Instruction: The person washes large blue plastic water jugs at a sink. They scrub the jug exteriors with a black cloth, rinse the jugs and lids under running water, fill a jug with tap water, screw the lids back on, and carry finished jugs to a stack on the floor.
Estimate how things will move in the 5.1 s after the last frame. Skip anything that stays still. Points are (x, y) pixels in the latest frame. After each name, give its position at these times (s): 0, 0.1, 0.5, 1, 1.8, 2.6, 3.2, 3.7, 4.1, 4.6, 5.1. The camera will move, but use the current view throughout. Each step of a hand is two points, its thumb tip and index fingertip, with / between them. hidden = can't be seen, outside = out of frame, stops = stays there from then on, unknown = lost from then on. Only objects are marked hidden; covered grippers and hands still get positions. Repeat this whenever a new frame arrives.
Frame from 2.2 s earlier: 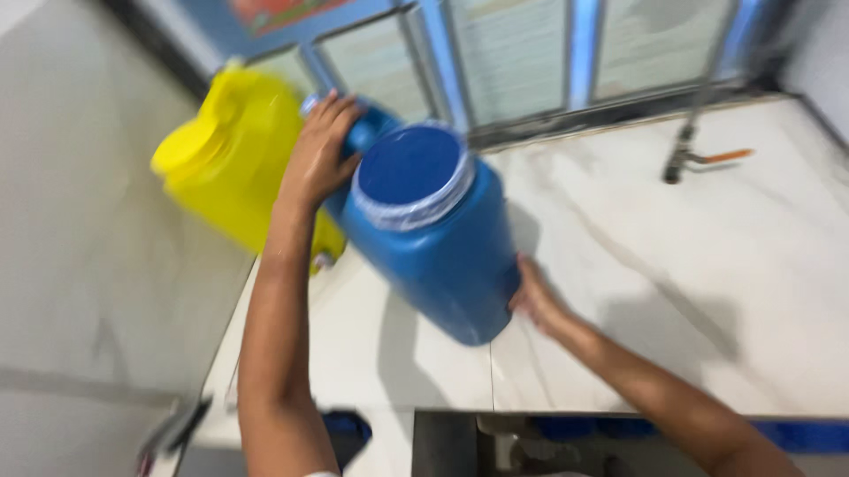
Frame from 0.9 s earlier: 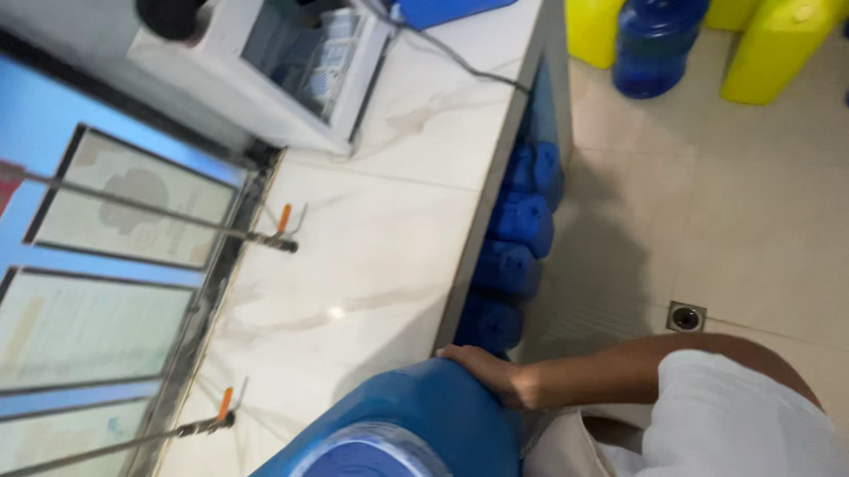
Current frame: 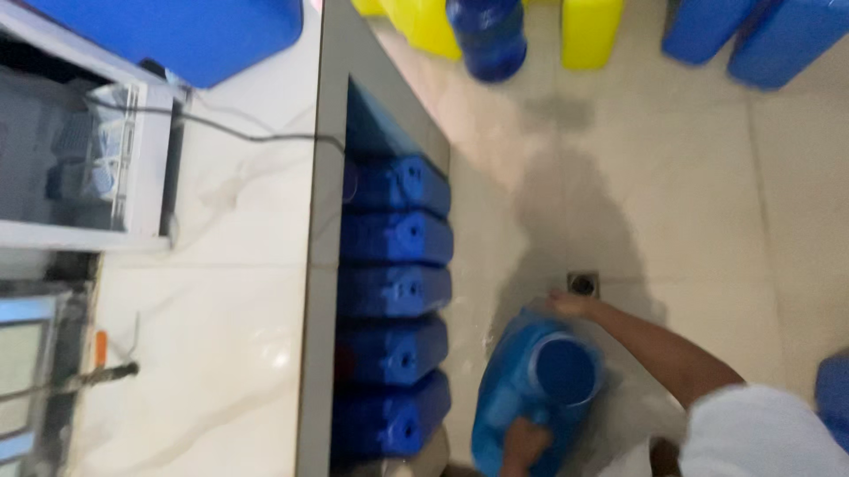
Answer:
teal-blue jug with sealed lid: (533, 394) (535, 388) (553, 272) (635, 100) (597, 99) hidden hidden hidden hidden hidden hidden
left hand: (553, 414)/(551, 426) (554, 400)/(552, 412) (602, 277)/(602, 286) (642, 133)/(625, 135) (377, 335)/(367, 325) outside outside outside outside outside outside
right hand: (543, 294)/(548, 288) (606, 275)/(607, 269) (751, 260)/(755, 271) (816, 229)/(819, 245) (427, 164)/(421, 166) outside outside outside outside outside outside

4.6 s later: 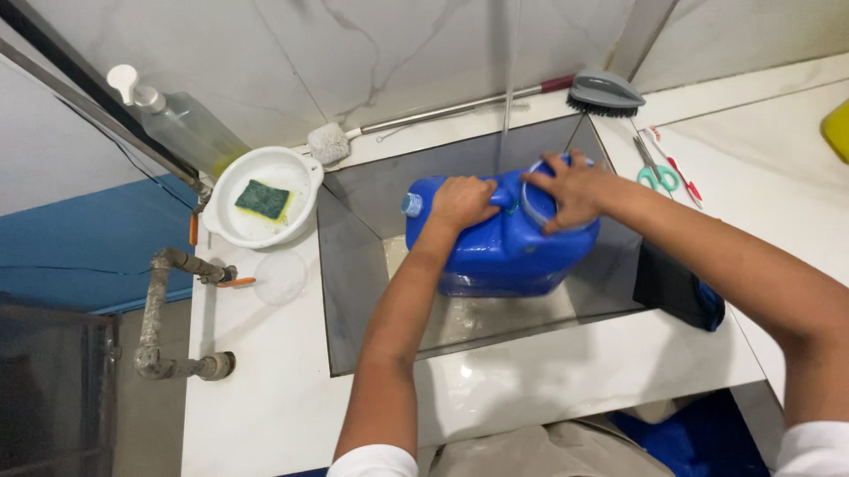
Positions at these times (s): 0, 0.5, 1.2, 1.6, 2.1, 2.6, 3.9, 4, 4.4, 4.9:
dark blue jug with label: (501, 236) (488, 246) (515, 239) (488, 232) (484, 223) (466, 231) (503, 230) (504, 235) (437, 139) (342, 139)
dark blue lid with pale rim: (560, 193) (550, 135) (470, 120) (497, 133) (671, 167) (684, 171) stops
left hand: (495, 210)/(485, 197) (468, 226)/(468, 214) (518, 216)/(496, 192) (474, 182)/(458, 169) (459, 190)/(437, 185) (426, 206)/(413, 207) (469, 204)/(453, 187) (420, 224)/(412, 216) (336, 244)/(361, 242) (182, 291)/(203, 274)
right hand: (548, 240)/(519, 181) (560, 123)/(531, 115) (491, 103)/(490, 103) (504, 131)/(503, 103) (680, 151)/(697, 147) (486, 119)/(477, 129) (502, 195)/(492, 158) (493, 198)/(494, 155) (478, 29)/outside outside

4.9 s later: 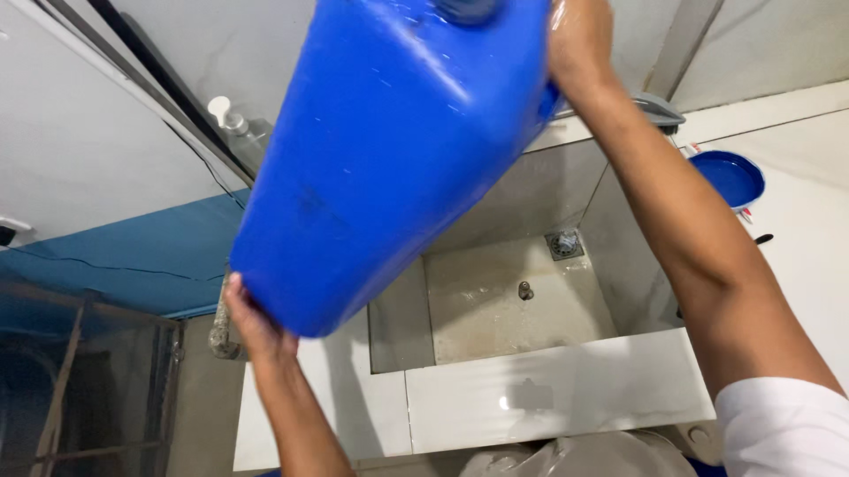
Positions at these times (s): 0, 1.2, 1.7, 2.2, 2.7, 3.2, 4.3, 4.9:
dark blue jug with label: (391, 152) (431, 174) (434, 192) (432, 190) (490, 160) (488, 113) (516, 270) (422, 257)
dark blue lid with pale rim: (726, 180) (726, 180) (726, 180) (726, 180) (726, 180) (726, 180) (726, 180) (556, 153)
left hand: (250, 284)/(268, 272) (286, 276)/(306, 269) (292, 281)/(307, 275) (297, 273)/(314, 276) (384, 99)/(358, 66) unknown
right hand: (518, 23)/(532, 22) (513, 58)/(531, 57) unknown

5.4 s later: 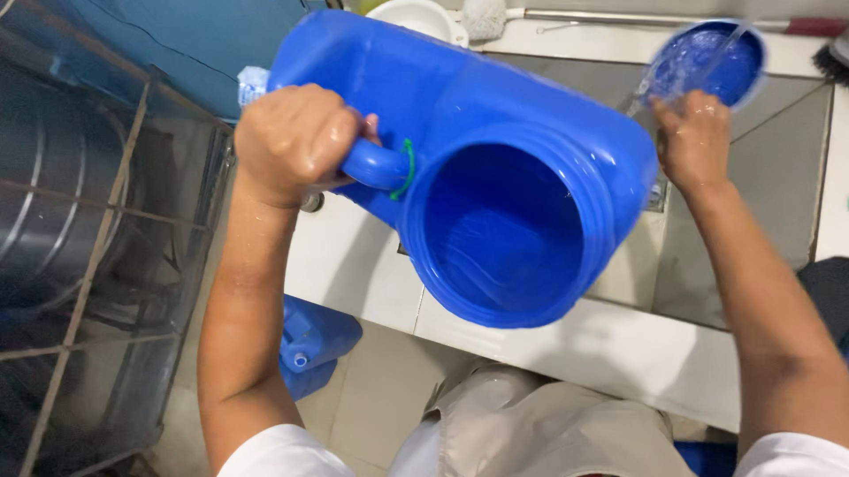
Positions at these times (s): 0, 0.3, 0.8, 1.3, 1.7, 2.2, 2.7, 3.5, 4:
dark blue jug with label: (458, 159) (440, 150) (468, 146) outside outside outside outside hidden hidden
dark blue lid with pale rim: (706, 66) (705, 36) (700, 169) outside outside outside outside hidden hidden
left hand: (379, 109)/(342, 130) (351, 85)/(319, 107) (342, 44)/(314, 62) outside unknown
right hand: (665, 126)/(652, 115) (689, 105)/(673, 97) (763, 155)/(750, 147) outside outside outside outside (405, 296)/(393, 283) (302, 256)/(299, 239)

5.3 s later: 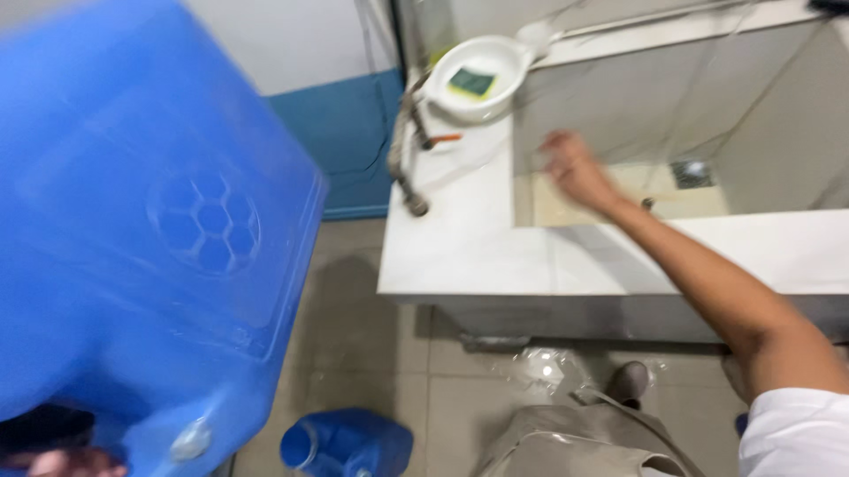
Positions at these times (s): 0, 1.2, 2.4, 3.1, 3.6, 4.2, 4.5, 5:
light blue jug: (153, 245) (686, 146) (687, 164) (675, 162) (671, 161) (661, 151) (646, 144) (641, 71)
bright blue lid with white rim: (316, 383) (316, 383) (792, 74) outside outside outside outside outside
left hand: (83, 393)/(72, 393) (692, 81)/(680, 65) (689, 126)/(685, 117) (666, 135)/(661, 127) (662, 126)/(658, 110) (639, 134)/(627, 137) (628, 151)/(615, 139) (576, 69)/(561, 72)
right hand: (550, 163)/(545, 150) (697, 25)/(685, 32) (747, 149)/(724, 104) (812, 2)/outside (705, 3)/(696, 15) outside outside (719, 66)/(714, 69)

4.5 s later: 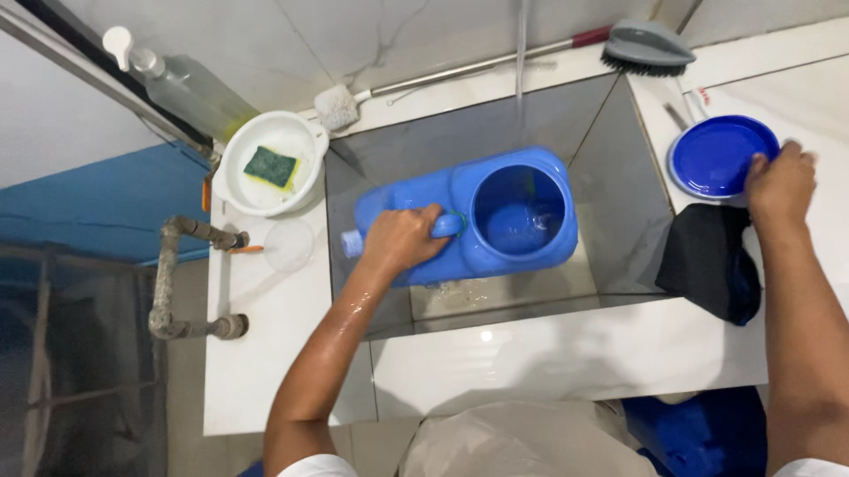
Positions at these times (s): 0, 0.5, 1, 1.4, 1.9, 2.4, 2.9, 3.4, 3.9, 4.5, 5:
light blue jug: (464, 221) (403, 201) (397, 195) (488, 201) (515, 194) (547, 248) (527, 239) (486, 211) (514, 191) (509, 203) (450, 118)
left hand: (446, 232)/(434, 218) (326, 210)/(303, 223) (343, 218)/(320, 219) (474, 183)/(461, 173) (527, 191)/(516, 188) (554, 303)/(553, 297) (526, 294)/(525, 294) (482, 193)/(460, 180) (512, 124)/(500, 130) (406, 214)/(419, 217) (341, 221)/(369, 212)
right hand: (759, 154)/(786, 140) (540, 107)/(539, 106) (506, 67)/(503, 72) (459, 144)/(484, 142) (495, 87)/(492, 98) (552, 259)/(557, 270) (535, 257)/(543, 262) (501, 71)/(493, 85) (524, 12)/(510, 34) (496, 174)/(493, 117) unknown

